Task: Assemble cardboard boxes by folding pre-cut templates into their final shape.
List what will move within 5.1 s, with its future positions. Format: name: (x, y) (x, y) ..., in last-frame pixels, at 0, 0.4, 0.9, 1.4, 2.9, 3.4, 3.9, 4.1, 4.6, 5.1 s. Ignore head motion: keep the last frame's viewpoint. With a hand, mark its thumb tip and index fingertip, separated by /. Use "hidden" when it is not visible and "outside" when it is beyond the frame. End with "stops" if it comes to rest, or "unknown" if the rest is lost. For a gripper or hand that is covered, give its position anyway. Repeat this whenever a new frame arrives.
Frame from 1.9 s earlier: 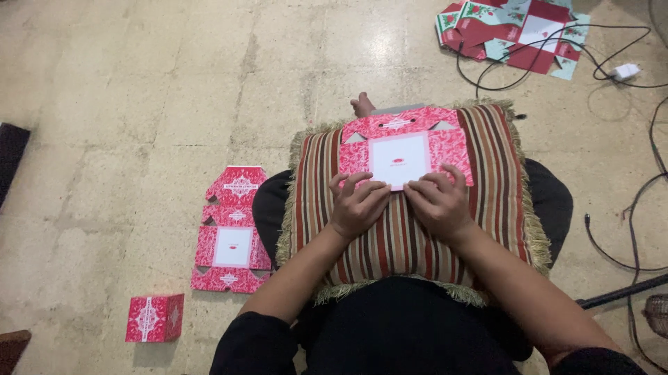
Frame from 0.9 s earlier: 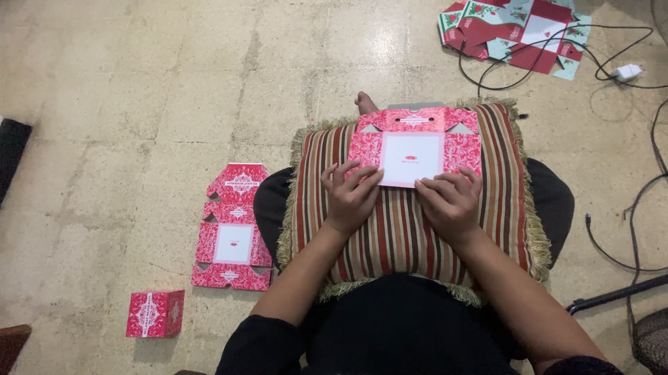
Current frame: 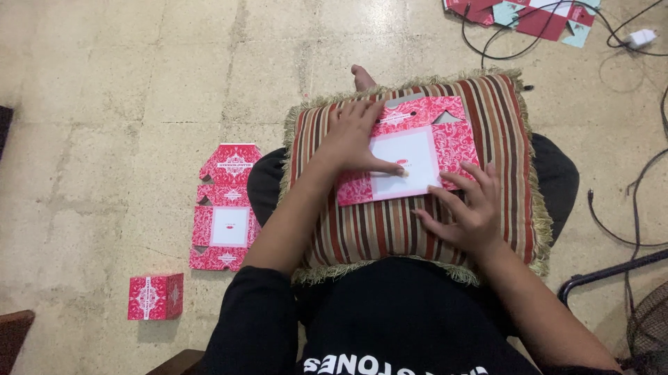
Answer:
pink patterned cardboard box template: (403, 158) (405, 161) (403, 168) (396, 168) (389, 152) (388, 153) (388, 153) (390, 153) (393, 157) (392, 159)
left hand: (405, 180)/(385, 104) (405, 161)/(386, 114) (401, 165)/(378, 123) (385, 149)/(368, 128) (382, 111)/(369, 83) (415, 203)/(393, 149) (409, 207)/(389, 149) (410, 205)/(388, 148) (416, 207)/(400, 151) (405, 219)/(399, 158)
right hand: (419, 205)/(430, 189) (430, 202)/(446, 188) (434, 198)/(457, 183) (442, 203)/(488, 179) (446, 185)/(463, 158) (452, 171)/(468, 145) (466, 108)/(434, 115) (476, 85)/(429, 87) (455, 127)/(474, 104) (397, 240)/(395, 180)

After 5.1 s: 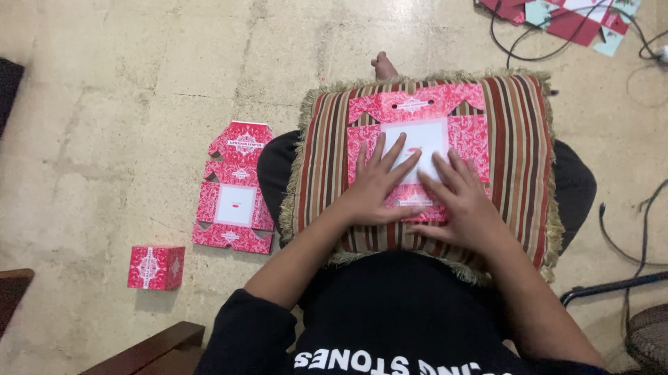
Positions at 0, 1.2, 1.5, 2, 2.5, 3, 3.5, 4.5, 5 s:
pink patterned cardboard box template: (415, 152) (426, 143) (428, 147) (425, 146) (430, 146) (428, 143) (426, 142) (426, 155) (437, 153)
left hand: (423, 215)/(423, 152) (419, 210)/(418, 208) (412, 214)/(413, 212) (400, 211)/(407, 209) (396, 209)/(403, 206) (391, 204)/(397, 202) (387, 201)/(393, 199) (345, 173)/(330, 153) (367, 176)/(350, 149)
right hand: (410, 235)/(415, 174) (433, 217)/(435, 217) (428, 217)/(431, 217) (434, 213)/(433, 211) (453, 217)/(450, 214) (454, 211)/(451, 205) (462, 208)/(461, 200) (438, 251)/(431, 222) (484, 154)/(520, 133)

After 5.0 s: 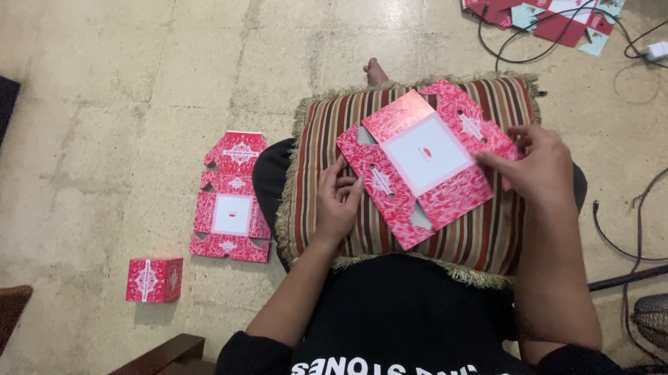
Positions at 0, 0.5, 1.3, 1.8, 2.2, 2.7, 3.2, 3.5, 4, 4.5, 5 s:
pink patterned cardboard box template: (428, 156) (473, 139) (404, 176) (421, 163) (412, 168) (405, 157) (403, 154) (406, 153) (411, 149) (420, 149) (406, 141)
left hand: (360, 182)/(343, 155) (362, 183)/(345, 161) (380, 205)/(399, 194) (370, 250)/(351, 248) (365, 261)/(343, 188) (364, 209)/(356, 203) (383, 191)/(380, 172) (398, 194)/(397, 174) (409, 209)/(411, 175) (410, 240)/(409, 201) (381, 207)/(360, 183)
right hand: (474, 156)/(508, 134) (562, 148)/(565, 147) (404, 251)/(375, 193) (401, 245)/(403, 169) (430, 243)/(409, 189) (415, 192)/(418, 185) (411, 193)/(418, 183) (410, 195)/(417, 186) (414, 198)/(412, 190) (465, 189)/(440, 158) (479, 211)/(459, 172)

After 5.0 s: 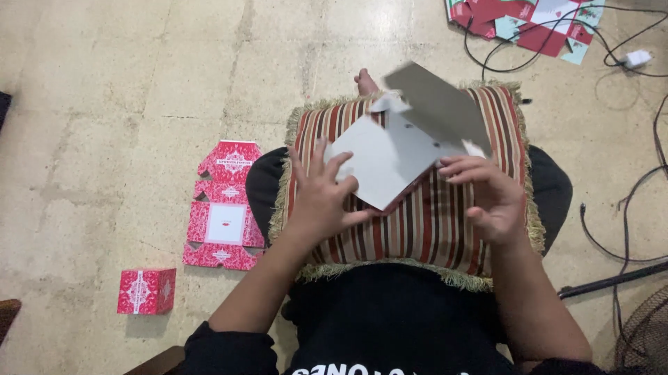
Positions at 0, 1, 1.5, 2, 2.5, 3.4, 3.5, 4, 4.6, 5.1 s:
pink patterned cardboard box template: (397, 151) (388, 158) (394, 155) (393, 160) (394, 161) (381, 164) stops
left hand: (374, 215)/(352, 192) (398, 232)/(392, 191) (386, 236)/(404, 203) (386, 230)/(391, 183) (394, 218)/(400, 194) (386, 185)/(383, 174) (384, 185)/(379, 175) (387, 187)/(376, 181) (387, 186)/(377, 178) (391, 188)/(383, 180)
right hand: (467, 218)/(448, 180) (403, 247)/(416, 206) (395, 239)/(395, 215) (428, 223)/(440, 222) (432, 227)/(434, 206) (463, 233)/(423, 204) (457, 226)/(421, 206) (433, 219)/(415, 212) (423, 220)/(424, 208) (424, 185)/(429, 182)

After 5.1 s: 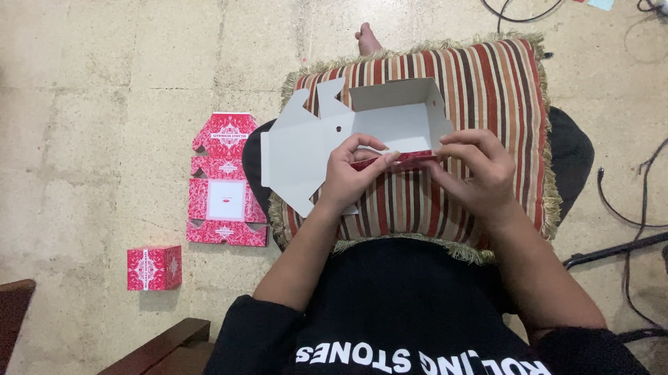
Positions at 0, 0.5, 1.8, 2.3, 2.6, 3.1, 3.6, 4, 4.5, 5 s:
pink patterned cardboard box template: (386, 127) (385, 130) (384, 133) (380, 133) (381, 130) (384, 128) (386, 128) (397, 132) (399, 129) (407, 135)
left hand: (395, 158)/(385, 149) (395, 159)/(388, 141) (340, 190)/(344, 180) (360, 173)/(365, 147) (379, 172)/(391, 146) (388, 186)/(399, 134) (407, 199)/(417, 137) (436, 218)/(418, 180) (399, 192)/(404, 188) (368, 198)/(381, 194)
right hand: (431, 154)/(437, 150) (418, 158)/(417, 152) (421, 166)/(412, 163) (420, 166)/(413, 161) (419, 168)/(412, 159) (419, 164)/(411, 161) (417, 172)/(411, 160) (524, 146)/(521, 121) (526, 165)/(508, 121) (487, 135)/(501, 119)

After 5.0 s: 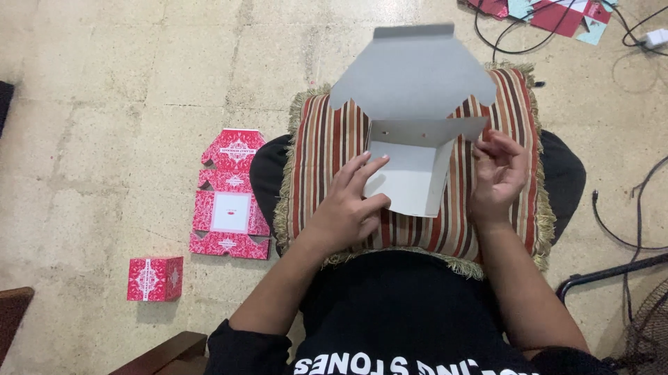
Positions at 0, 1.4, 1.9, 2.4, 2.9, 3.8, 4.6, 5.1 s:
pink patterned cardboard box template: (409, 151) (384, 159) (395, 146) (392, 146) (393, 146) (390, 142) (397, 143) (398, 143)
left hand: (372, 209)/(384, 206) (391, 199)/(384, 182) (400, 186)/(389, 193) (400, 189)/(395, 185) (404, 189)/(397, 188) (413, 185)/(404, 182) (420, 175)/(410, 184) (412, 188)/(399, 191)
right hand: (484, 153)/(497, 139) (435, 212)/(426, 181) (441, 184)/(443, 152) (435, 175)/(446, 155) (431, 171)/(445, 156) (424, 166)/(431, 163) (433, 167)/(438, 176) (433, 165)/(439, 172)

